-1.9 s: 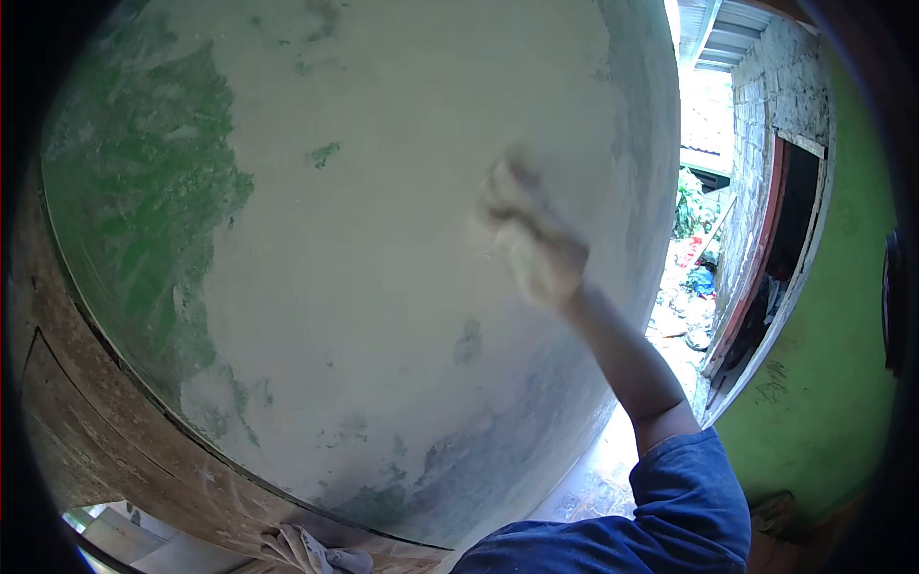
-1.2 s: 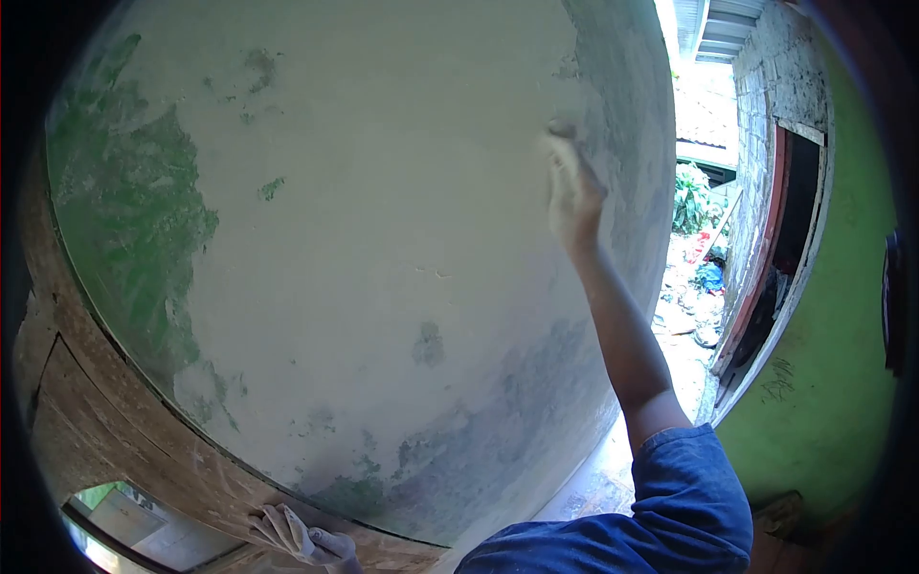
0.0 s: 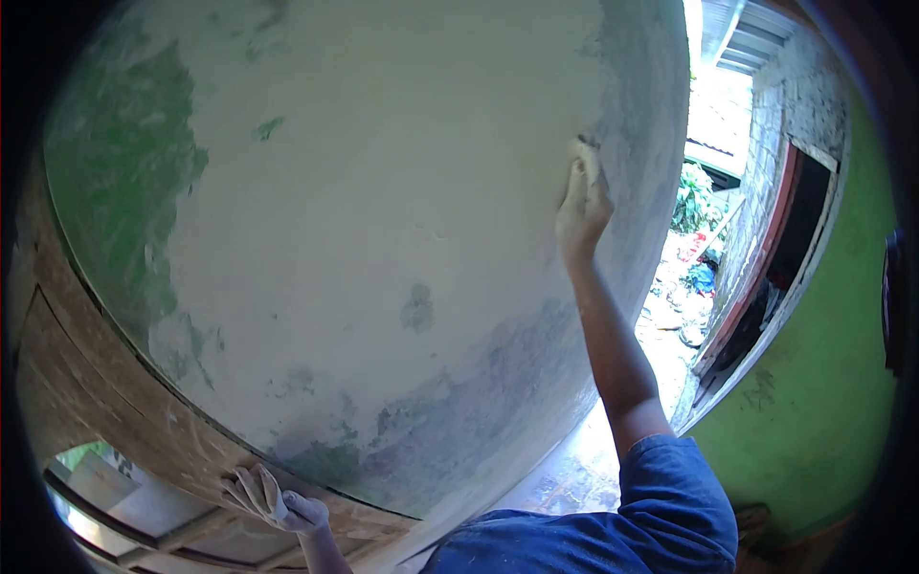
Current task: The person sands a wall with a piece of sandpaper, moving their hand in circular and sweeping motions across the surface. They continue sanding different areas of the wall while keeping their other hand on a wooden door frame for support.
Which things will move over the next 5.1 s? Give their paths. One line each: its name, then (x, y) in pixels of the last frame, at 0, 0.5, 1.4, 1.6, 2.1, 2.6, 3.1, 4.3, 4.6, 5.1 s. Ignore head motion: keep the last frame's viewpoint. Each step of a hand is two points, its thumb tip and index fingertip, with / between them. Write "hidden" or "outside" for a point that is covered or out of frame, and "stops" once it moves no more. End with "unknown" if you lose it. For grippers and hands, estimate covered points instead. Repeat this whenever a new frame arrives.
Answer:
dusty white piece of sandpaper: (583, 161) (595, 192) (407, 282) (572, 82) (564, 59) (533, 28) (475, 220) (409, 333) (377, 307) (392, 165)
right hand: (575, 167)/(574, 148) (581, 197)/(582, 180) (414, 275)/(389, 257) (547, 94)/(538, 71) (563, 65)/(550, 40) (535, 34)/(527, 12) (472, 248)/(454, 218) (411, 341)/(397, 321) (366, 345)/(351, 314) (394, 207)/(369, 181)

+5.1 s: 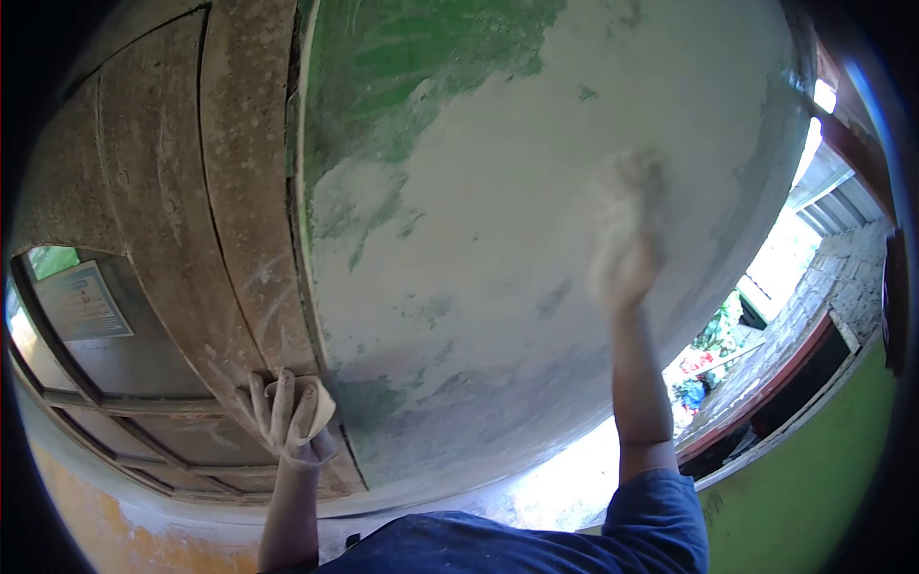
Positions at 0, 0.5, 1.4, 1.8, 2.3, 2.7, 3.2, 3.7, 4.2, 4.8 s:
dusty white piece of sandpaper: (632, 187) (710, 151) (668, 209) (636, 260) (710, 251) (673, 305) (641, 336) (631, 348) (633, 354) (640, 326)
left hand: (310, 417)/(307, 389) (311, 417)/(308, 385) (312, 416)/(311, 386) (315, 419)/(314, 387) (316, 420)/(315, 383) (312, 418)/(310, 387) (330, 425)/(309, 384) (341, 432)/(323, 390) (341, 428)/(323, 382) unknown
right hand: (611, 215)/(608, 185) (698, 157)/(699, 129) (670, 201)/(670, 179) (648, 256)/(657, 234) (701, 253)/(707, 238) (659, 303)/(666, 291) (635, 337)/(644, 325) (630, 352)/(639, 341) (633, 359)/(643, 349) (635, 330)/(643, 317)

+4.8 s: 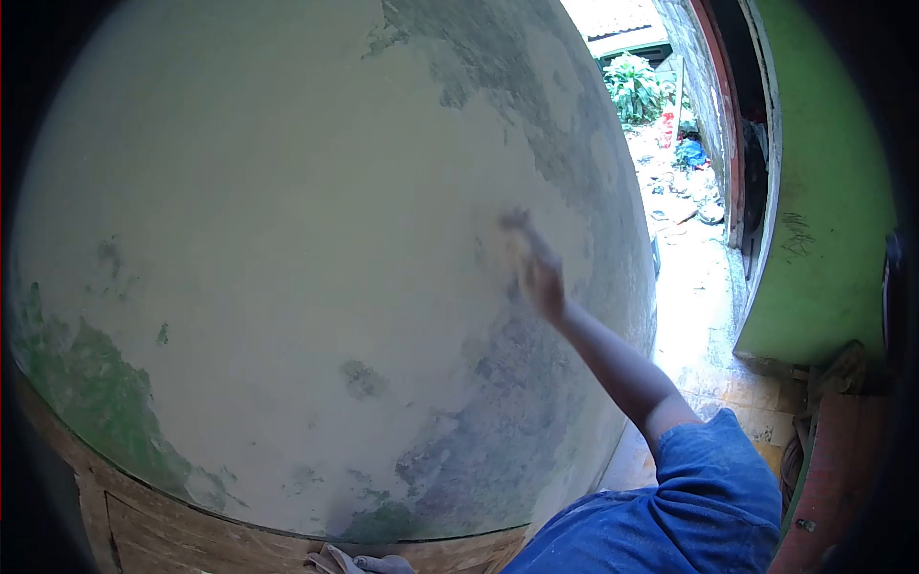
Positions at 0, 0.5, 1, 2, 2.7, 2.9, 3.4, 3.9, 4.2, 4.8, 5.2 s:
dusty white piece of sandpaper: (514, 240) (440, 282) (373, 315) (308, 416) (255, 164) (243, 190) (236, 194) (391, 341) (364, 384) (442, 388) (423, 329)
right hand: (514, 249)/(507, 231) (445, 307)/(426, 287) (381, 330)/(363, 324) (323, 405)/(284, 405) (269, 171)/(237, 160) (268, 208)/(241, 195) (250, 214)/(232, 194) (394, 368)/(374, 344) (372, 402)/(355, 384) (444, 393)/(431, 384) (414, 350)/(400, 337)

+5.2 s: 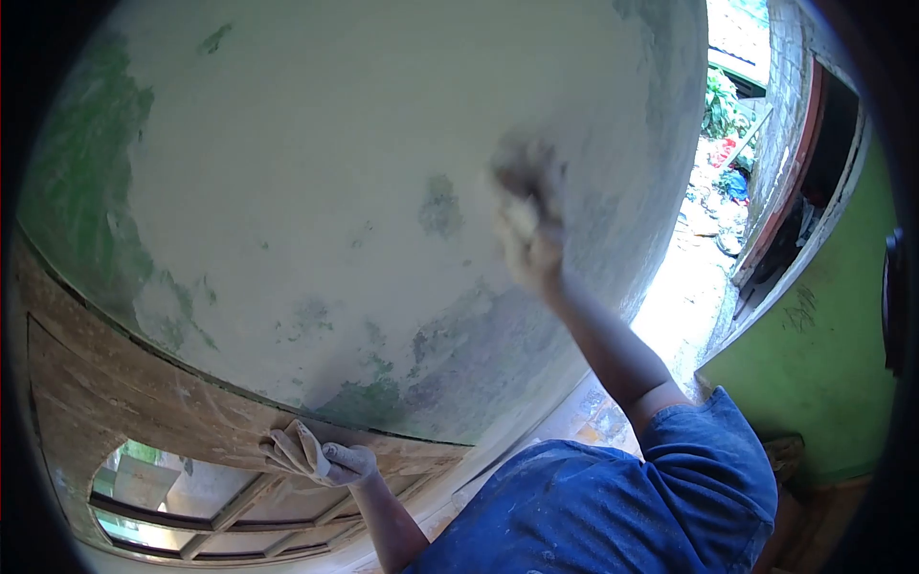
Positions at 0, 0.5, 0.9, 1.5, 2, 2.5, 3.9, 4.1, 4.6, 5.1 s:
dusty white piece of sandpaper: (521, 187) (590, 131) (600, 64) (634, 119) (632, 147) (611, 138) hidden hidden hidden outside
right hand: (494, 207)/(496, 183) (572, 142)/(571, 120) (566, 81)/(560, 54) (604, 131)/(613, 114) (607, 154)/(611, 137) (593, 150)/(600, 119) unknown

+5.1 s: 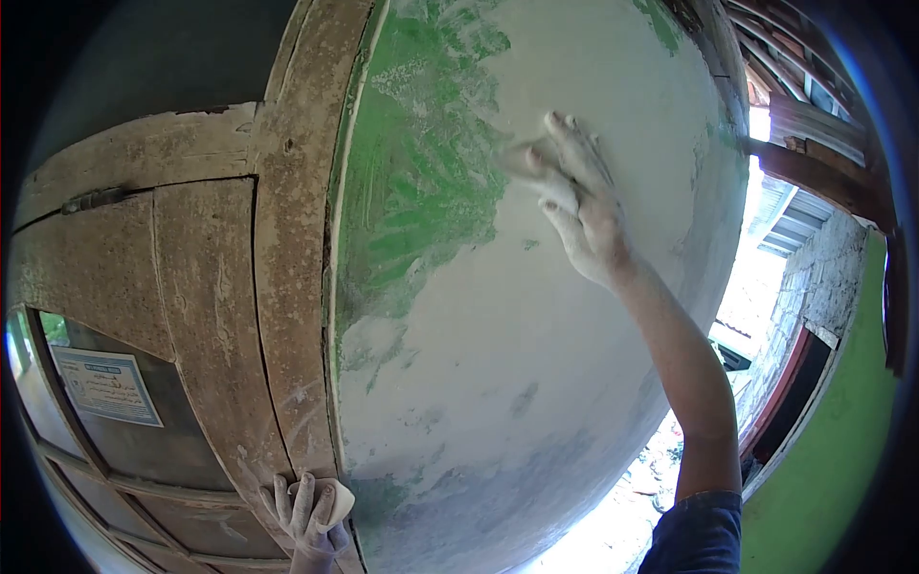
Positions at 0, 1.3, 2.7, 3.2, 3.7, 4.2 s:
dusty white piece of sandpaper: (546, 169) (659, 65) hidden hidden (659, 183) (681, 184)
right hand: (560, 171)/(545, 131) (649, 65)/(656, 58) unknown

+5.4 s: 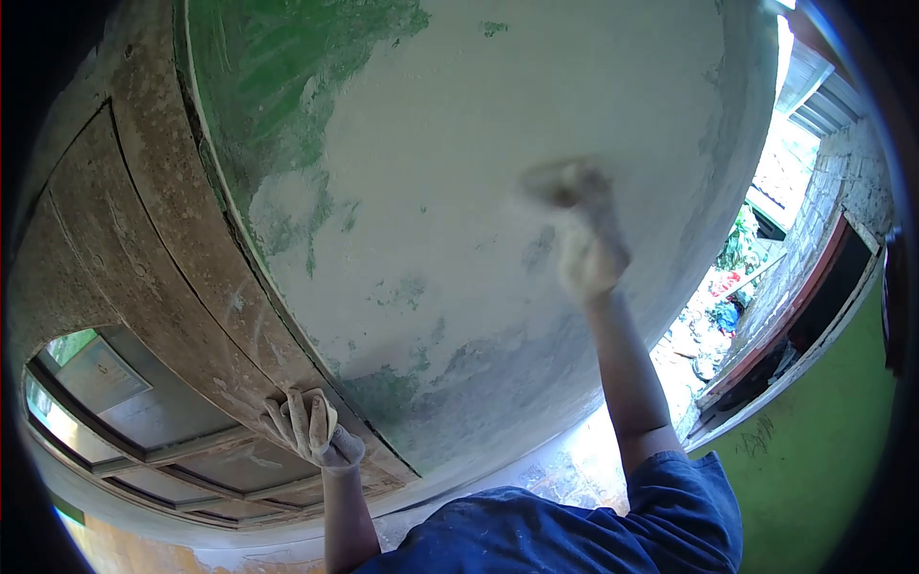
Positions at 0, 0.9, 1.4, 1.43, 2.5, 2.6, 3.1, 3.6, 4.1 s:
dusty white piece of sandpaper: (561, 188) (643, 200) (640, 198) (658, 194) (683, 198) (685, 193) (713, 183) (705, 201) (719, 210)
right hand: (555, 223)/(545, 201) (649, 217)/(645, 198) (657, 210)/(654, 196) (663, 210)/(658, 195) (677, 206)/(683, 196) (678, 195)/(684, 188) (708, 179)/(709, 171) (701, 195)/(700, 191) (725, 208)/(724, 200)

